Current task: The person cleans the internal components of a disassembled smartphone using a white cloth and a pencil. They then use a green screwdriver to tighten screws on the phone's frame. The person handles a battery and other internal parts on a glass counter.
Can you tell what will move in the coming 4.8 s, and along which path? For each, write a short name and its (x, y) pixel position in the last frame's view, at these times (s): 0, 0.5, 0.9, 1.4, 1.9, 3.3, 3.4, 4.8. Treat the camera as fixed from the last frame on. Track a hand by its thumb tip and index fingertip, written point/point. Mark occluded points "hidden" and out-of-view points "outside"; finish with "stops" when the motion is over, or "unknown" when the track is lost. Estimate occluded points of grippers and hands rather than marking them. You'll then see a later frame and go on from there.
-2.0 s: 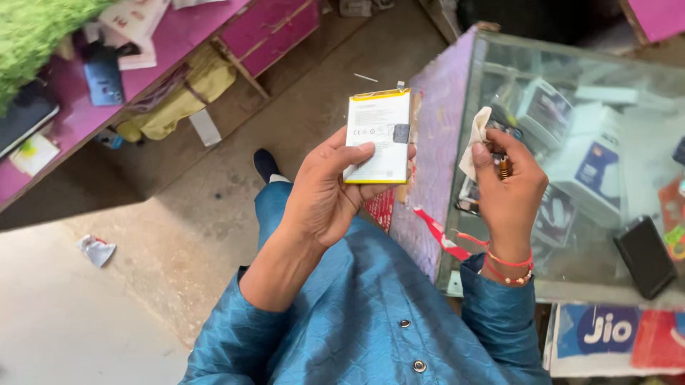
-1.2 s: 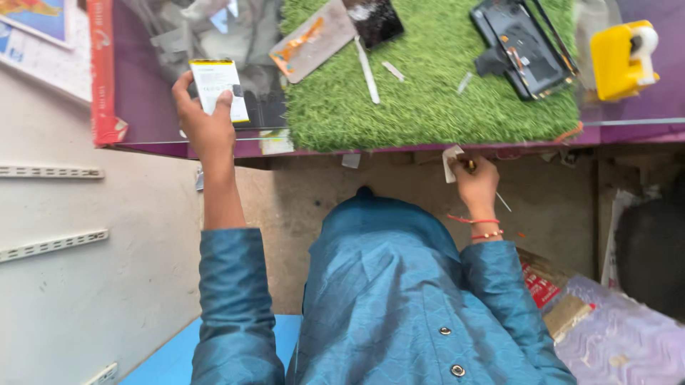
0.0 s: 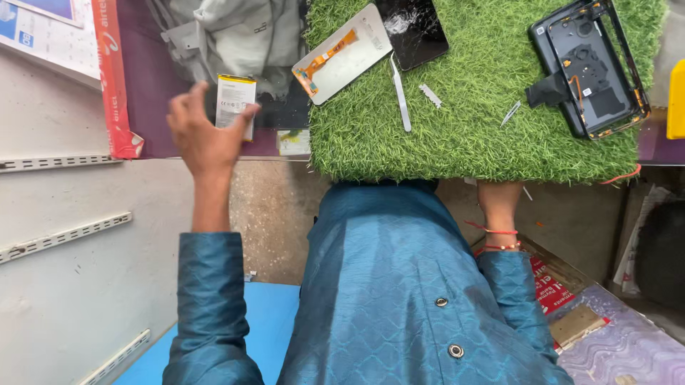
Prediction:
white phone battery with yellow edges: (236, 105) (200, 82) (188, 80) (231, 98) (232, 110) (235, 105) (239, 106) hidden
left hand: (244, 104)/(199, 87) (165, 89)/(212, 79) (147, 86)/(209, 72) (237, 110)/(202, 103) (236, 113)/(219, 129) (272, 125)/(214, 105) (276, 126)/(217, 105) unknown
right hand: (479, 170)/(488, 159) (475, 173)/(487, 160) (474, 169)/(486, 157) (476, 170)/(485, 159) (475, 177)/(485, 167) (466, 190)/(473, 188) (470, 211)/(476, 208) outside

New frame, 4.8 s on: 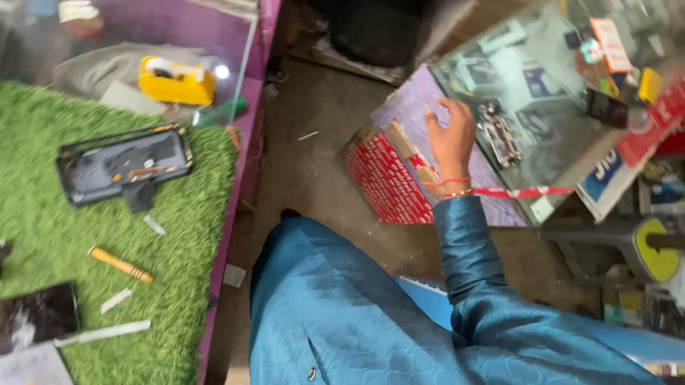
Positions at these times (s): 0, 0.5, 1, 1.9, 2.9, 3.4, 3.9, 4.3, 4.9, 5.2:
silver and black phone frame: (499, 134) (509, 129) (329, 110) outside outside outside outside (160, 309) (355, 247) (380, 245)
right hand: (429, 115)/(440, 104) (493, 159)/(531, 127) (379, 116)/(341, 123) outside outside outside (308, 238)/(297, 287) (435, 208)/(393, 248) (561, 231)/(487, 248) (522, 222)/(468, 238)

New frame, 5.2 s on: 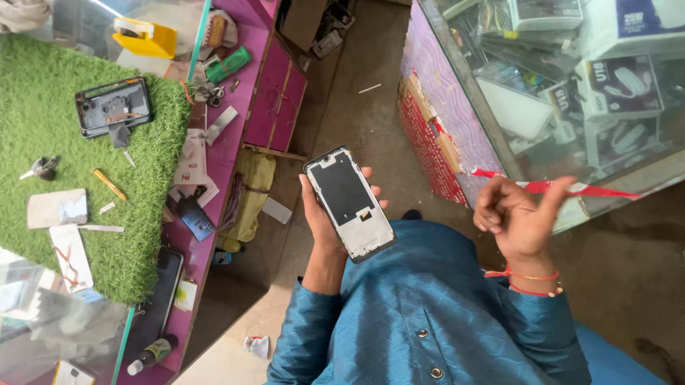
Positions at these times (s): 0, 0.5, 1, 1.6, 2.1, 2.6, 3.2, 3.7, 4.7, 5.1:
silver and black phone frame: (349, 204) (300, 221) (231, 197) (197, 206) (213, 202) (237, 225) (230, 248) (224, 272) stops
green-handled screwdriver tool: (228, 65) (228, 65) (234, 104) (240, 140) (156, 166) (25, 209) (204, 210) (237, 222) (239, 226) (247, 225)
cracked phone display: (57, 209) (57, 209) (57, 209) (57, 209) (57, 209) (57, 209) (57, 209) (57, 209) (174, 197) (172, 183)
left hand: (298, 181)/(349, 161) (251, 230)/(278, 187) (201, 219)/(224, 171) (177, 234)/(178, 180) (198, 229)/(201, 179) (229, 255)/(229, 202) (223, 280)/(220, 223) (216, 306)/(209, 254) stops
right hand: (558, 183)/(486, 205) (279, 86)/(269, 69) (284, 70)/(284, 68) (378, 78)/(374, 95) (355, 88)/(349, 106) (304, 118)/(307, 129) (242, 204)/(249, 206) (213, 200)/(207, 189) (206, 187)/(201, 181) (201, 147)/(200, 159)

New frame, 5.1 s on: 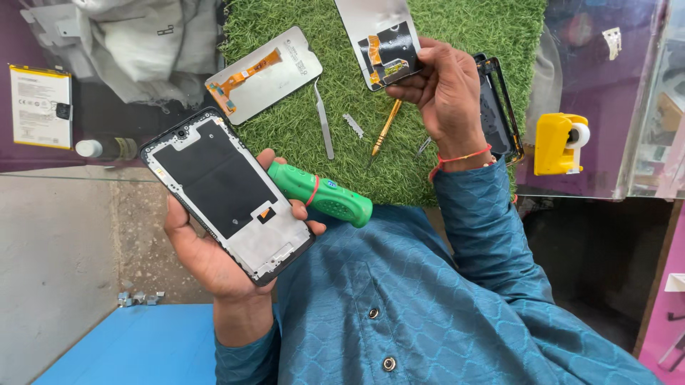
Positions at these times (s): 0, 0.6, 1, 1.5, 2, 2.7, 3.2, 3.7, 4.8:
silver and black phone frame: (227, 197) (238, 200) (238, 189) (139, 209) (158, 218) (226, 226) (260, 243) (254, 233) (196, 182)
green-handled screwdriver tool: (320, 195) (328, 199) (325, 196) (404, 244) (396, 257) (389, 246) (393, 221) (405, 217) (402, 236)
cracked phone display: (379, 40) (366, 43) (343, 43) stops
left hand: (163, 200)/(262, 154) (171, 203)/(272, 158) (167, 194)/(261, 148) (72, 255)/(169, 159) (92, 265)/(191, 158) (162, 262)/(237, 172) (195, 264)/(279, 203) (208, 222)/(287, 135) (154, 219)/(252, 175)
right hand: (433, 50)/(408, 41) (411, 53)/(393, 45) (341, 184)/(313, 180) (414, 253)/(389, 223) (403, 270)/(391, 236) (396, 262)/(385, 225) (404, 239)/(395, 199) (375, 235)/(382, 188) (403, 241)/(384, 203)

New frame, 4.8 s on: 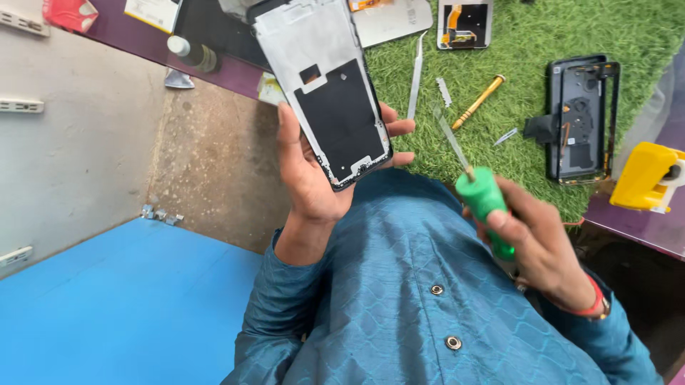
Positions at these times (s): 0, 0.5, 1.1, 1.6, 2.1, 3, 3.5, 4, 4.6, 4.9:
silver and black phone frame: (321, 88) (286, 96) (294, 101) (312, 109) (320, 113) (344, 132) (351, 139) (398, 171) (394, 178) (389, 174)
green-handled screwdriver tool: (487, 209) (455, 233) (454, 229) (455, 227) (455, 225) (460, 221) (503, 220) (481, 160) (479, 160) (482, 170)
left hand: (274, 110)/(370, 99) (251, 142)/(339, 101) (259, 142)/(342, 94) (276, 146)/(358, 100) (284, 149)/(366, 107) (305, 160)/(381, 132) (314, 168)/(390, 138) (396, 219)/(409, 166) (366, 203)/(412, 171) (375, 211)/(401, 165)
right hand: (492, 210)/(473, 174) (456, 250)/(453, 213) (454, 245)/(454, 208) (455, 244)/(454, 206) (456, 243)/(456, 206) (460, 239)/(461, 199) (488, 225)/(485, 190) (421, 169)/(439, 152) (434, 174)/(449, 148) (432, 178)/(450, 155)

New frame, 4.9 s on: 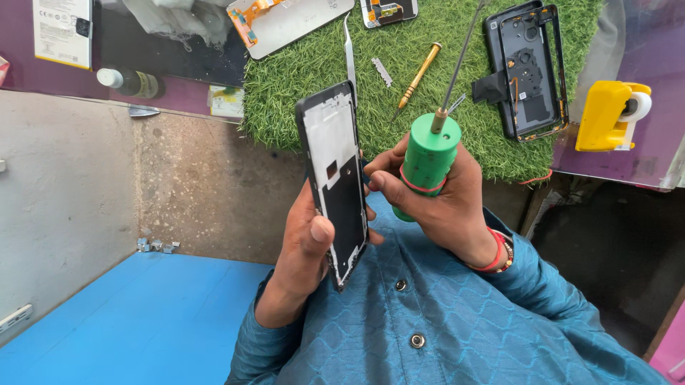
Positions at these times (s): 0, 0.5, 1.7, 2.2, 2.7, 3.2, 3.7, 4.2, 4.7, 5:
silver and black phone frame: (334, 184) (331, 192) (325, 184) (342, 192) (358, 193) (356, 198) (348, 192) (282, 183) stops
green-handled screwdriver tool: (427, 160) (431, 156) (440, 158) (439, 159) (440, 160) (438, 158) (443, 154) (432, 221) (424, 232) (423, 230)
left hand: (317, 228)/(351, 169) (300, 223)/(364, 174) (280, 207)/(363, 173) (313, 221)/(368, 178) (340, 232)/(375, 174) (353, 248)/(366, 168) (299, 209)/(373, 186) (261, 227)/(321, 144) (269, 238)/(323, 143) (282, 245)/(325, 146)
right hand: (380, 178)/(393, 152) (386, 177)/(397, 148) (391, 180)/(405, 146) (387, 181)/(404, 152) (388, 178)/(402, 156) (391, 178)/(407, 147) (396, 173)/(411, 145) (445, 232)/(423, 202) (432, 251)/(423, 213) (429, 248)/(419, 211)

